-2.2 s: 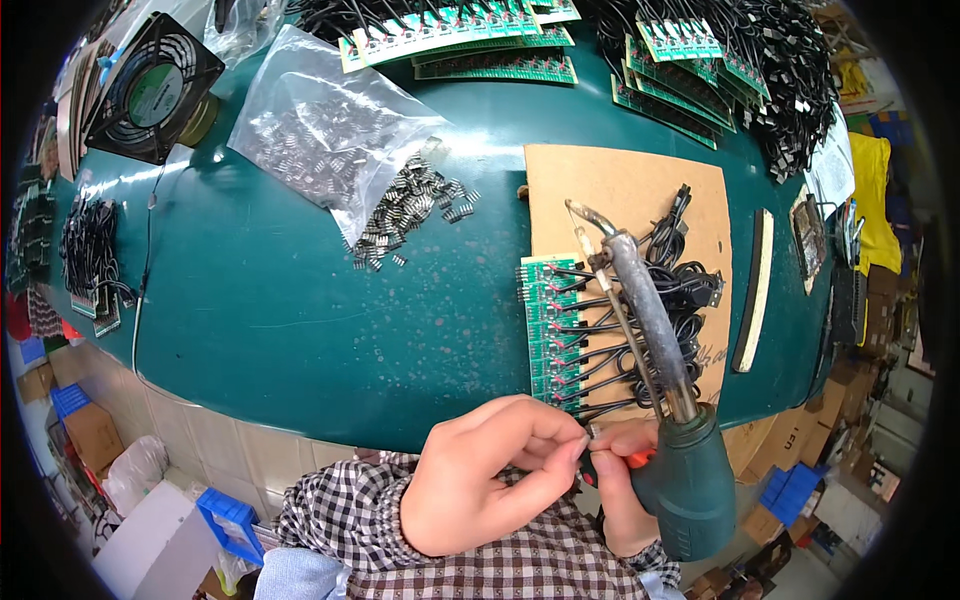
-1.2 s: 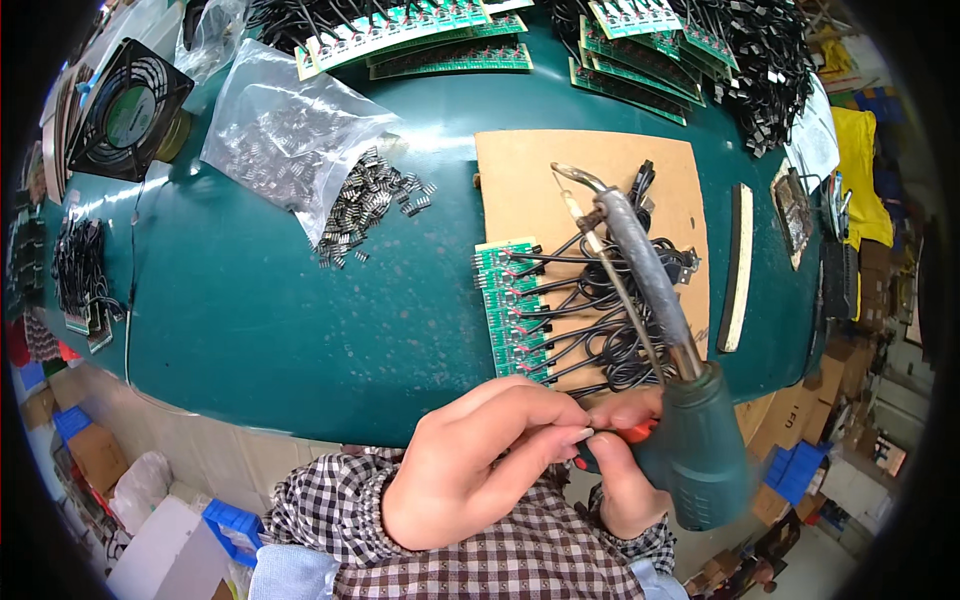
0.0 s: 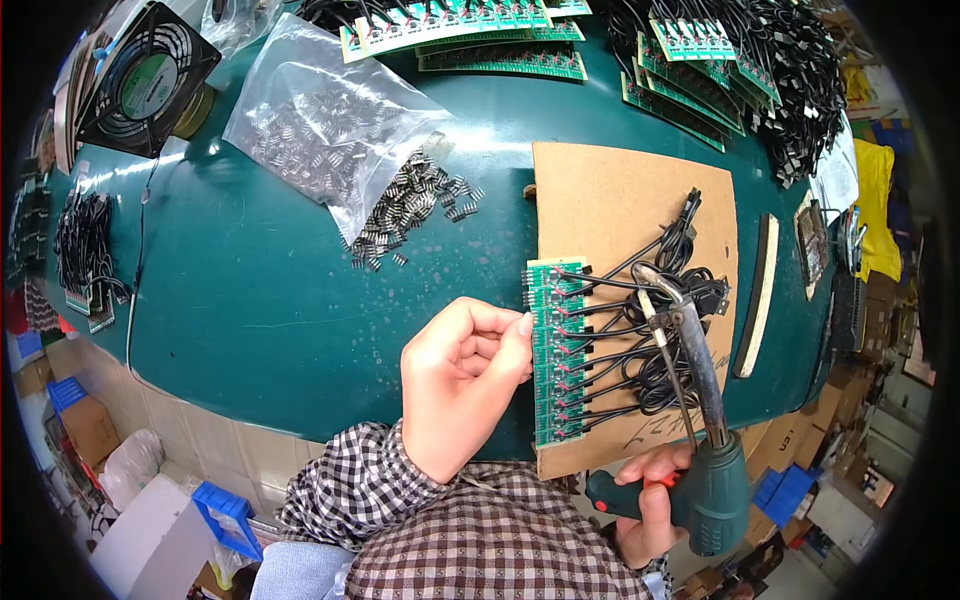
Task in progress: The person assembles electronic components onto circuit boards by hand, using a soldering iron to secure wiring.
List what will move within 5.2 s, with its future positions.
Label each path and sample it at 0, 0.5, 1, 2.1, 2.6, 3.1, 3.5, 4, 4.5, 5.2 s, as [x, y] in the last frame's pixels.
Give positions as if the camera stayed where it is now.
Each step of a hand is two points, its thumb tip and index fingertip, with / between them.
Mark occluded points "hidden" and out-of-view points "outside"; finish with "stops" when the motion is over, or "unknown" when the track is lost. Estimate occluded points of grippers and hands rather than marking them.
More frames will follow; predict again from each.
green soldering gun: [718, 446] [682, 456] [661, 453] [657, 448] [654, 449] [658, 455] [660, 448] [654, 456] [665, 458] [700, 438]
right hand: [653, 489]/[683, 443] [660, 512]/[650, 459] [642, 510]/[629, 469] [636, 506]/[624, 469] [634, 503]/[620, 477] [632, 508]/[618, 484] [640, 506]/[631, 461] [632, 508]/[615, 486] [644, 514]/[637, 472] [682, 501]/[664, 448]

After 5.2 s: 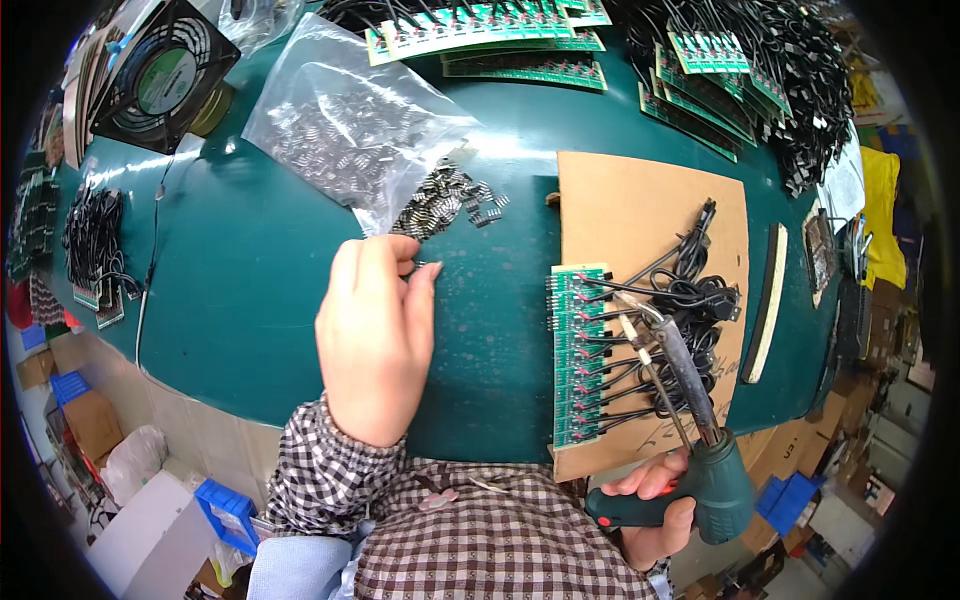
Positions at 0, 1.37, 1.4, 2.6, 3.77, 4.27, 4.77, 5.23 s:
green soldering gun: [711, 441] [724, 417] [723, 415] [706, 460] [664, 462] [662, 461] [658, 469] [667, 472]
small black pin connector: [418, 265] [618, 450] [618, 452] [550, 338] stops
left hand: [422, 268]/[413, 257] [590, 455]/[596, 427] [590, 461]/[598, 440] [548, 344]/[540, 349] stops
right hand: [693, 502]/[677, 451] [617, 460]/[653, 443] [616, 461]/[650, 443] [676, 515]/[677, 456] [642, 514]/[626, 490] [642, 513]/[619, 503] [637, 516]/[618, 509] [640, 524]/[621, 509]

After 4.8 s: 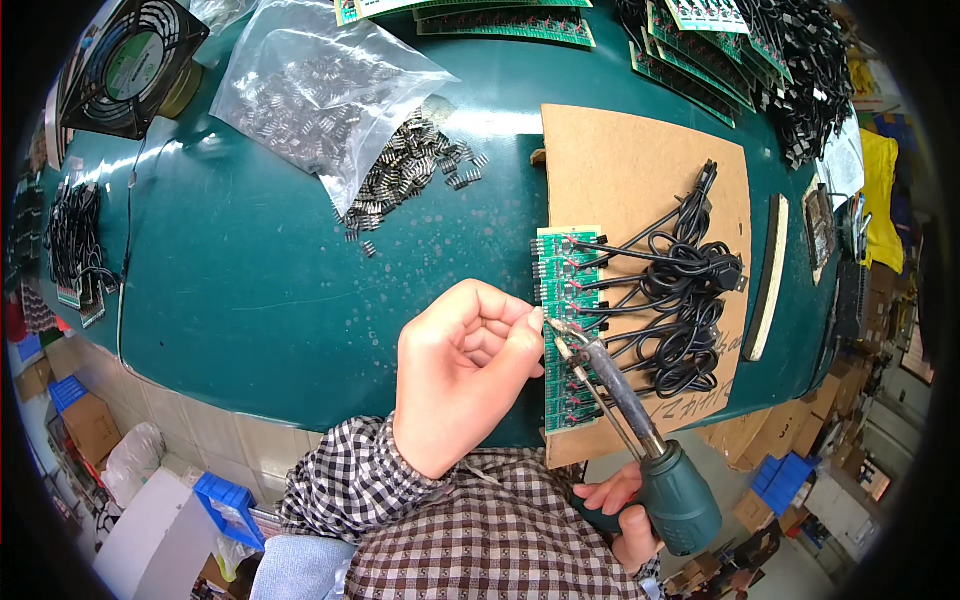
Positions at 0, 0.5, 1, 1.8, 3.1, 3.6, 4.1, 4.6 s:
green soldering gun: [658, 454] [668, 458] [662, 449] [671, 460] [728, 406] [691, 430] [707, 445] [679, 460]
small black pin connector: [369, 249] [369, 249] [369, 249] [369, 249] [630, 455] [598, 455] [536, 335] [536, 331]
left hand: [534, 319]/[528, 321] [536, 317]/[529, 320] [539, 321]/[530, 323] [537, 318]/[530, 320] [586, 488]/[615, 457] [573, 473]/[590, 459] [528, 354]/[526, 356] [533, 347]/[531, 352]
right hand: [637, 507]/[615, 497] [640, 515]/[619, 496] [645, 505]/[628, 477] [643, 515]/[626, 494] [629, 462]/[665, 441] [599, 456]/[613, 443] [668, 502]/[674, 449] [656, 518]/[641, 470]

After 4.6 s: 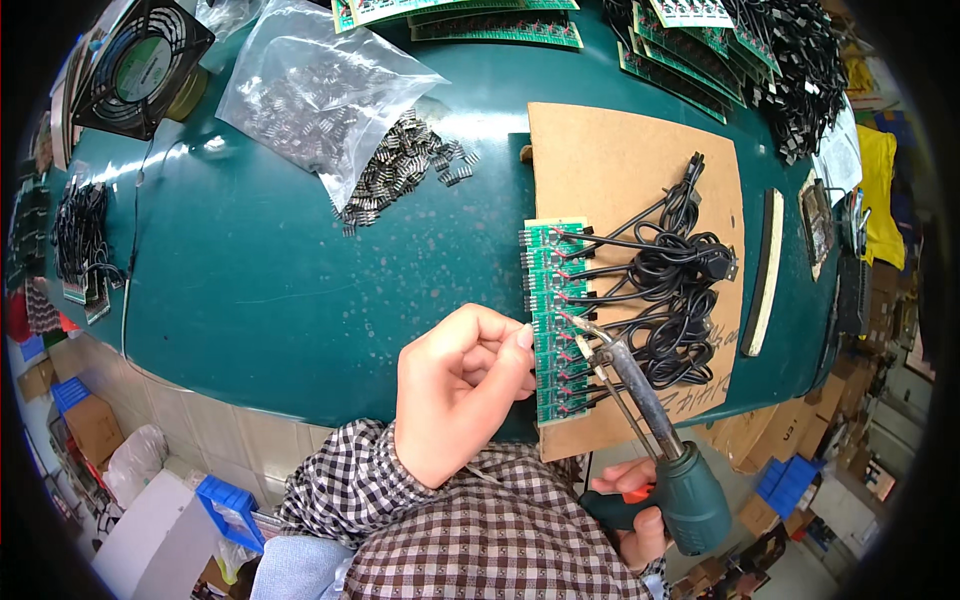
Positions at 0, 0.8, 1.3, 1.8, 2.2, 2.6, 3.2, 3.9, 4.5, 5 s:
green soldering gun: [675, 454] [669, 456] [659, 451] [658, 450] [660, 450] [661, 451] [657, 449] [653, 460] [653, 451] [653, 461]
right hand: [652, 513]/[637, 466] [649, 511]/[630, 475] [638, 506]/[618, 484] [638, 506]/[620, 481] [640, 506]/[624, 481] [638, 508]/[621, 480] [637, 506]/[619, 483] [627, 514]/[608, 505] [635, 505]/[617, 480] [629, 515]/[611, 496]

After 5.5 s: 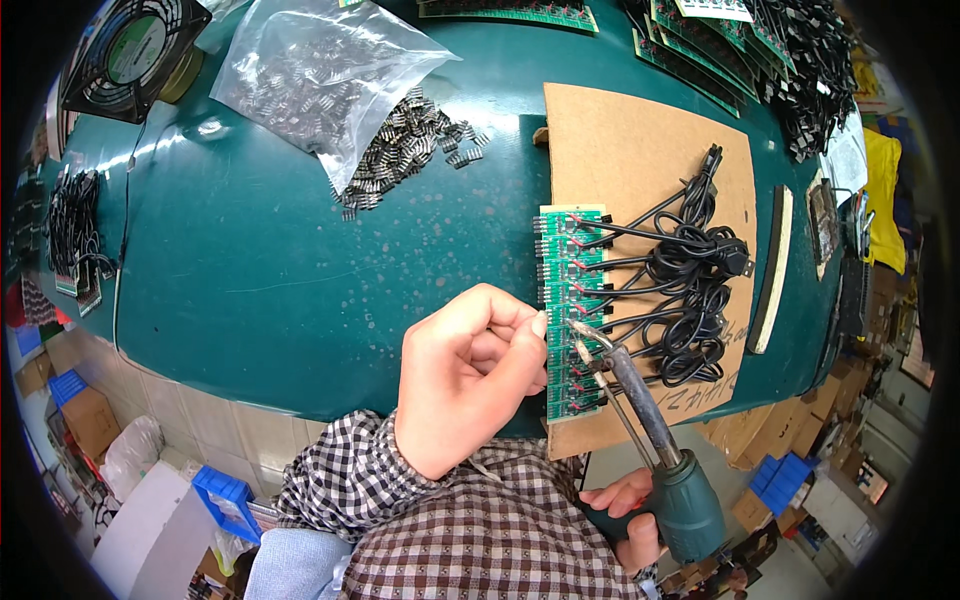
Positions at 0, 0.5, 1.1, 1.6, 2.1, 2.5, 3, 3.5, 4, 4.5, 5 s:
green soldering gun: [672, 463] [719, 437] [715, 438] [712, 443] [715, 440] [726, 387] [720, 414] [695, 461] [670, 466] [663, 461] [657, 463]
small black pin connector: [350, 214] [350, 214] [345, 210] [347, 204] [323, 204] [620, 438] [596, 430] [544, 336] stops
left hand: [539, 327]/[536, 330] [345, 240]/[331, 221] [339, 221]/[326, 221] [347, 214]/[328, 215] [332, 227]/[319, 215] [587, 433]/[563, 387] [558, 425]/[563, 417] [539, 340]/[536, 340] stops
right hand: [649, 515]/[629, 492] [700, 499]/[679, 450] [693, 501]/[674, 451] [691, 500]/[671, 454] [692, 500]/[676, 449] [613, 447]/[655, 414] [624, 471]/[657, 435] [667, 524]/[653, 460] [648, 523]/[627, 487] [643, 519]/[622, 490] [635, 520]/[613, 500]

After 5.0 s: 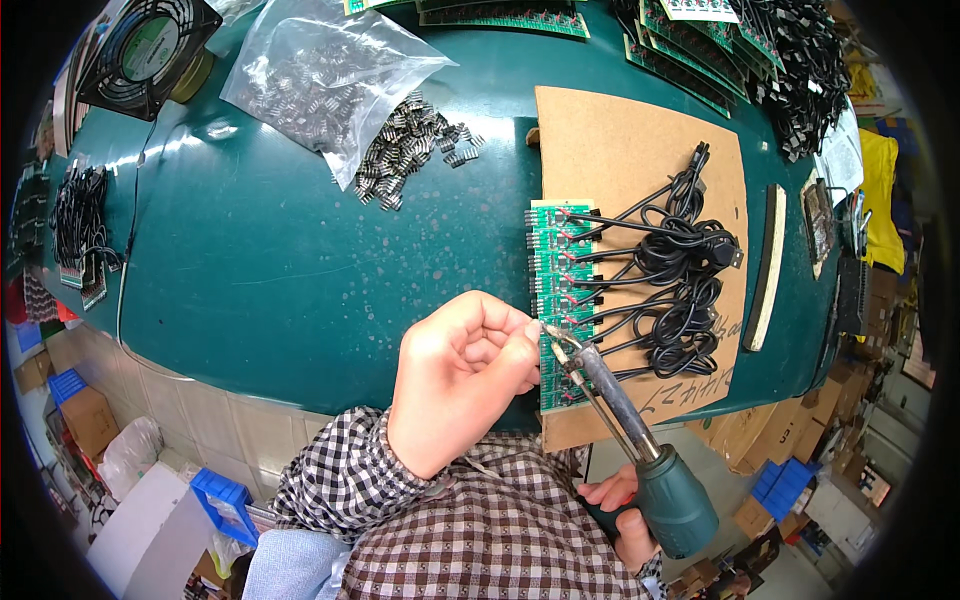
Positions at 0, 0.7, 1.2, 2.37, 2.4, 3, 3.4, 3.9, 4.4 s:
green soldering gun: [653, 457] [661, 470] [661, 457] [665, 463] [665, 462] [708, 432] [706, 435] [712, 386] [696, 389]
small black pin connector: hidden hidden hidden hidden hidden [403, 202] [398, 216] [593, 425] [605, 432]
right hand: [631, 515]/[609, 496] [634, 522]/[611, 499] [640, 515]/[615, 486] [645, 519]/[624, 488] [647, 518]/[625, 486] [692, 494]/[672, 445] [687, 498]/[667, 444] [604, 457]/[637, 411] [600, 437]/[627, 410]

